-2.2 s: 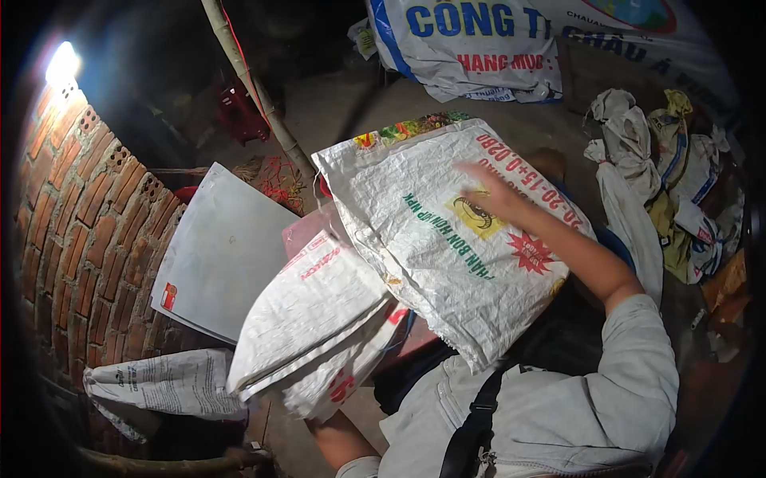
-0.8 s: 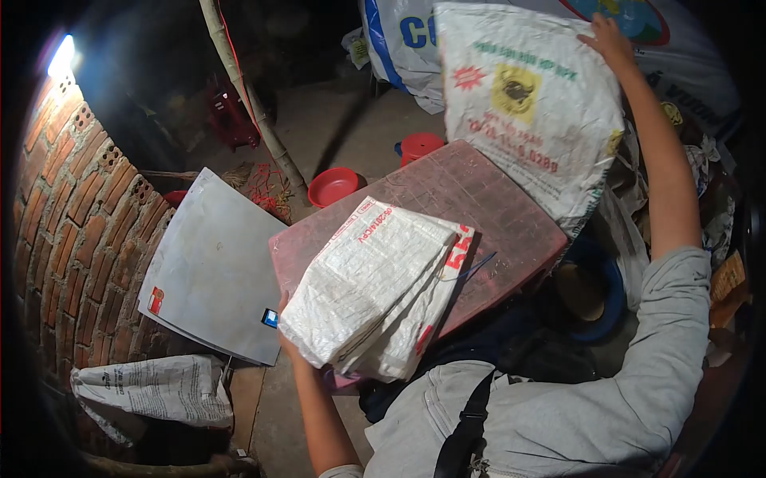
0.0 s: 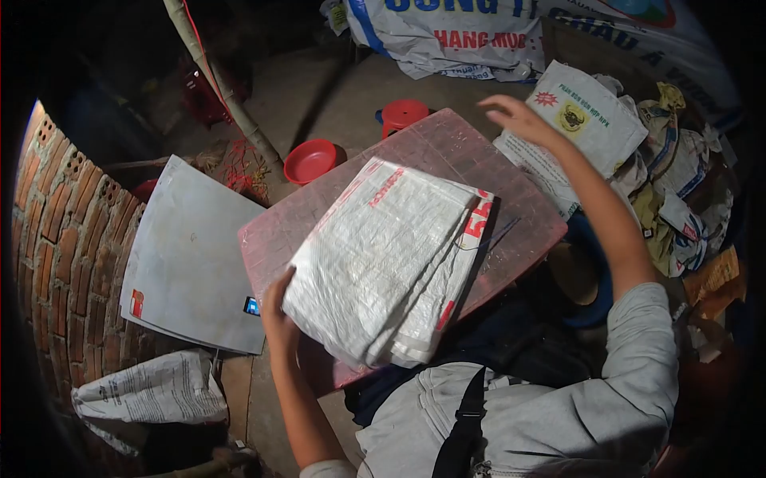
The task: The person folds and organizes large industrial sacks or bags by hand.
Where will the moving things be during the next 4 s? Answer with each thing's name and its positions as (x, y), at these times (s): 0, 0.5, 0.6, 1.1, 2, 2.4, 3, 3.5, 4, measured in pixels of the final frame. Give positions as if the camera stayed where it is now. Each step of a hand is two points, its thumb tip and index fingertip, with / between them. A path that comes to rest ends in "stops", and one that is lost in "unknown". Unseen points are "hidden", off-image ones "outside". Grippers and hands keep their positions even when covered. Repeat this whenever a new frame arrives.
white woven sack with red 552SF print: (385, 261) (389, 230) (391, 230) (388, 210) (385, 232) (368, 213) (342, 182) (368, 211) (382, 199)
left hand: (306, 294)/(286, 264) (299, 224)/(297, 210) (302, 228)/(296, 212) (335, 230)/(332, 215) (361, 238)/(357, 232) (301, 226)/(307, 223) (233, 239)/(249, 222) (247, 236)/(261, 228) (299, 233)/(287, 219)
right hand: (492, 120)/(481, 107) (384, 276)/(348, 247) (379, 262)/(351, 239) (411, 144)/(403, 150) (375, 262)/(373, 221) (394, 185)/(393, 174) (455, 132)/(451, 116) (484, 136)/(474, 130) (469, 127)/(460, 127)

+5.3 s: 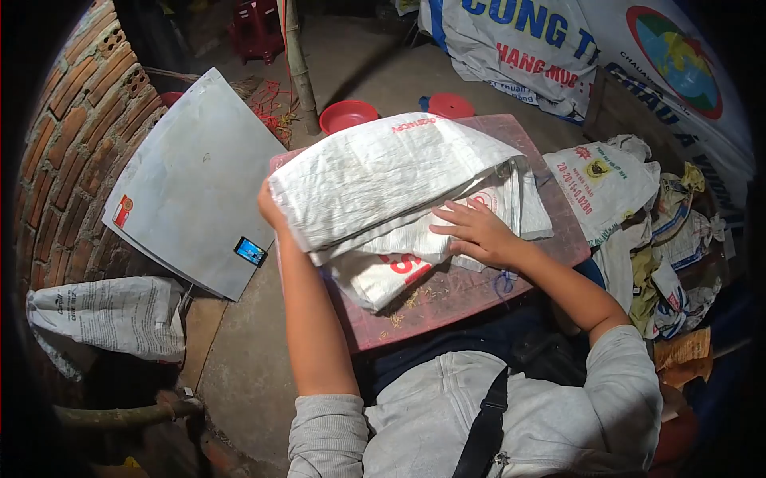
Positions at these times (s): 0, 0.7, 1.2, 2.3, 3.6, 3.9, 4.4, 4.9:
white woven sack with red 552SF print: (401, 201) (419, 208) (432, 204) (425, 205) (416, 207) (417, 213) (374, 259) (337, 253)
left hand: (289, 170)/(295, 163) (295, 169)/(304, 163) (324, 180)/(320, 177) (293, 150)/(308, 146) (282, 162)/(289, 154) (256, 179)/(272, 162) (242, 304)/(249, 294) (251, 357)/(252, 362)
right hand: (451, 250)/(435, 229) (532, 195)/(526, 194) (531, 169)/(516, 157) (494, 130)/(495, 120) (526, 135)/(540, 116) (533, 137)/(554, 123) (505, 135)/(505, 127) (439, 155)/(450, 152)

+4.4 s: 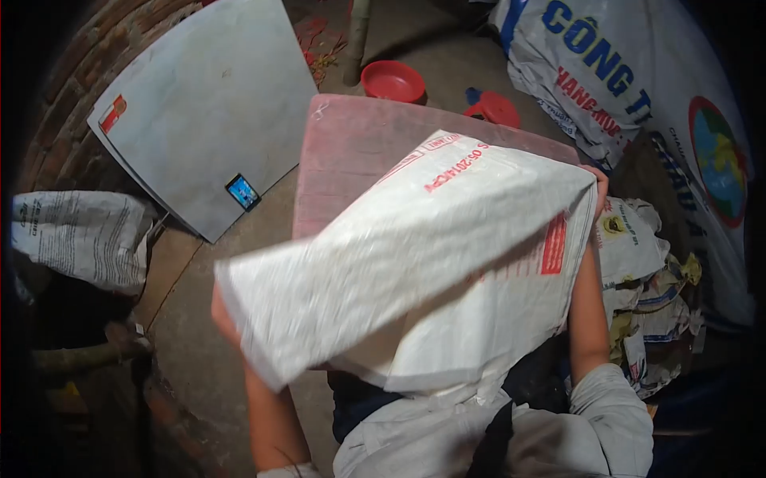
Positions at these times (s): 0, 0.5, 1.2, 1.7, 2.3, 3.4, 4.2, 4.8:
white woven sack with red 552SF print: (425, 269) (375, 244) (394, 264) (383, 250) (429, 262) (569, 179) (589, 229) (587, 291)
left hand: (235, 281)/(247, 269) (227, 335)/(229, 342) (220, 328)/(218, 327) (243, 318)/(246, 321) (306, 321)/(294, 319) (136, 209)/(142, 214) (104, 110)/(136, 97) (109, 280)/(135, 245)
right hand: (582, 177)/(584, 169) (519, 170)/(529, 171) (539, 198)/(543, 223) (492, 251)/(511, 250) (557, 198)/(542, 192) (659, 224)/(657, 223) (698, 201)/(685, 201) (682, 261)/(675, 248)

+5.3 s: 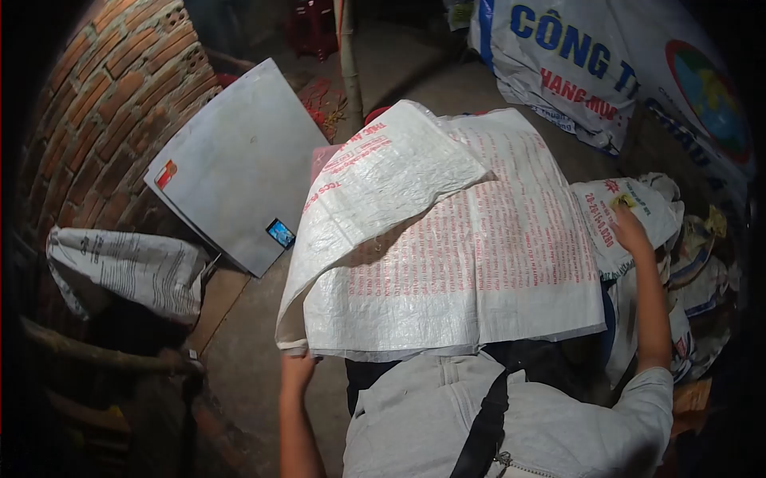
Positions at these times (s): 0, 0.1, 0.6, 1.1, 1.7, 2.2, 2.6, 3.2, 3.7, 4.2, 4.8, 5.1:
white woven sack with red 552SF print: (443, 239) (440, 237) (421, 241) (414, 239) (412, 240) (405, 240) (416, 238) (422, 226) (416, 228) (423, 216) (423, 227) (412, 233)
left hand: (313, 345)/(311, 343) (321, 343)/(319, 342) (230, 336)/(223, 327) (406, 269)/(395, 240) (378, 257)/(355, 232) (310, 235)/(270, 220) (409, 264)/(408, 232) (339, 167)/(324, 153) (353, 156)/(348, 134) (337, 139)/(322, 145) (326, 171)/(308, 170) (369, 206)/(358, 184)
right hand: (614, 231)/(614, 214) (562, 211)/(558, 188) (439, 240)/(429, 214) stops

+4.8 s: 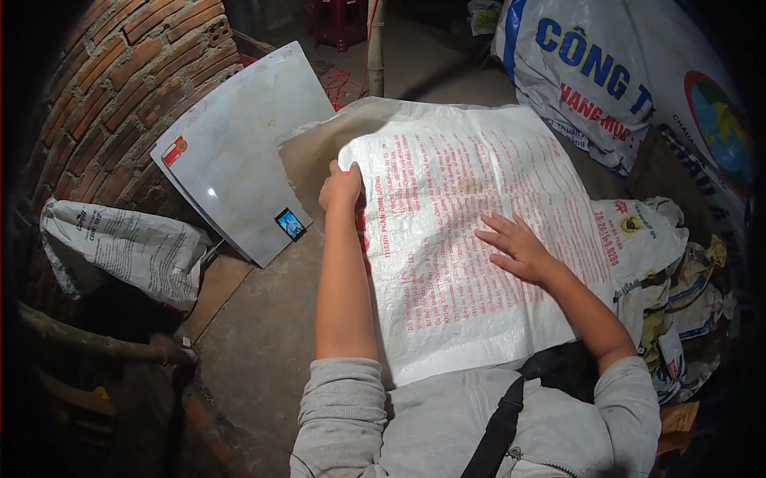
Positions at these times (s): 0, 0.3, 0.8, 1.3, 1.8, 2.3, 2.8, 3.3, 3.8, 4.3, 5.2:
white woven sack with red 552SF print: (455, 233) (444, 238) (449, 230) (459, 224) (449, 223) (464, 236) (478, 243) (482, 244) (490, 247) (498, 246) (495, 239)
left hand: (356, 164)/(334, 161) (402, 206)/(390, 181) (394, 164)/(382, 145) (360, 127)/(357, 134) (355, 124)/(350, 121) (439, 248)/(442, 217) (399, 317)/(404, 283) (399, 302)/(400, 270) (398, 276)/(395, 246) (460, 374)/(477, 317) (398, 329)/(414, 316)

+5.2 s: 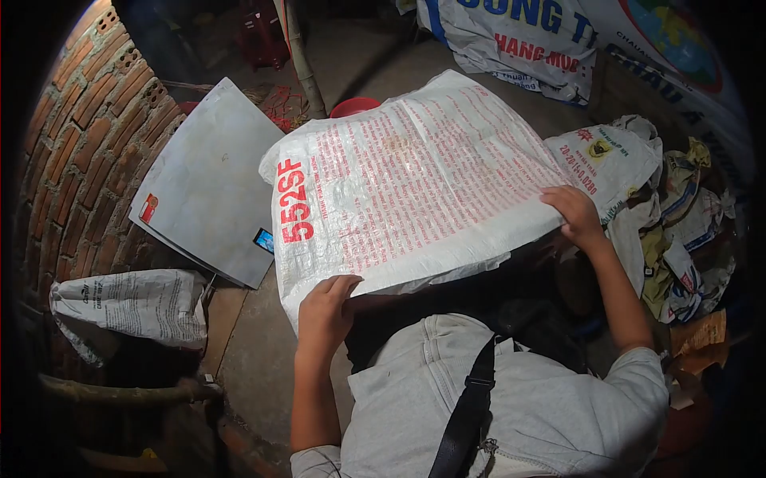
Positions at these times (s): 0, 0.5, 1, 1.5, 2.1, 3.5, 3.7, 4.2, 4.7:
white woven sack with red 552SF print: (413, 191) (418, 193) (423, 197) (445, 195) (424, 199) (470, 226) (477, 219) (467, 206) (422, 156)
left hand: (348, 297)/(356, 281) (334, 320)/(346, 288) (315, 327)/(339, 301) (284, 371)/(318, 339) (253, 361)/(256, 326) (220, 370)/(225, 354) (190, 341)/(180, 331) (165, 295)/(148, 278) (282, 121)/(275, 111)
right hand: (563, 219)/(547, 198) (587, 210)/(575, 195) (599, 216)/(585, 194) (641, 195)/(617, 178) (662, 183)/(643, 177) (721, 204)/(717, 199) (727, 196)/(727, 188) (655, 57)/(661, 53) (540, 67)/(546, 62)

